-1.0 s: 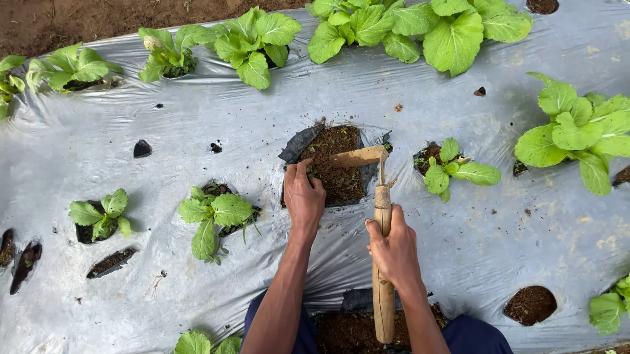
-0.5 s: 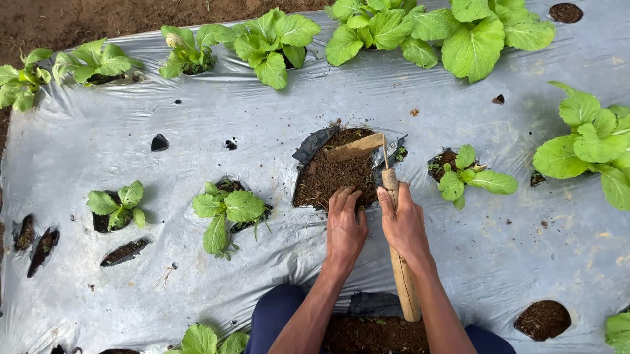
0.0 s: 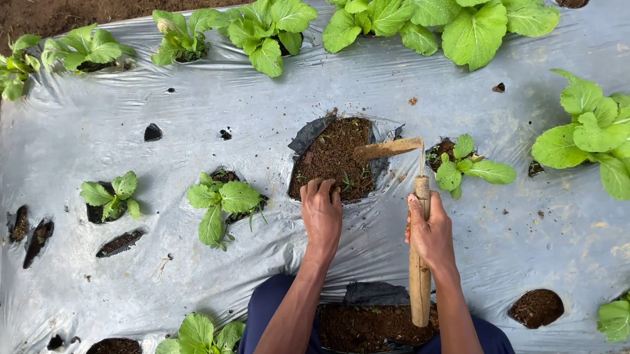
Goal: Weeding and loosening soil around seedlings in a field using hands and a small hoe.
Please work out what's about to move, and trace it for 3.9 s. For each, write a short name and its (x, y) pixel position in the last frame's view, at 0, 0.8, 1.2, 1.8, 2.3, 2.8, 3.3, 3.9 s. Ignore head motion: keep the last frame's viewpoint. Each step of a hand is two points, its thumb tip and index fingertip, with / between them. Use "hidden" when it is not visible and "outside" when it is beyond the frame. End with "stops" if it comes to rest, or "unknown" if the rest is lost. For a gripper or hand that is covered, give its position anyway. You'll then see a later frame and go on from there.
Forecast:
small wooden-handled hoe: (421, 214) (427, 225) (426, 226) (414, 227) (411, 207) (385, 183) (392, 184) (395, 205)
left hand: (334, 193)/(332, 181) (368, 179)/(358, 164) (353, 172)/(355, 168) (354, 178)/(343, 169) (333, 173)/(332, 167) (316, 165)/(312, 158) (320, 161)/(315, 155) (336, 149)/(321, 142)
right hand: (413, 197)/(410, 206) (420, 210)/(417, 216) (420, 214)/(415, 218) (406, 213)/(403, 219) (405, 193)/(402, 199) (378, 168)/(379, 174) (383, 168)/(385, 174) (388, 188)/(384, 192)

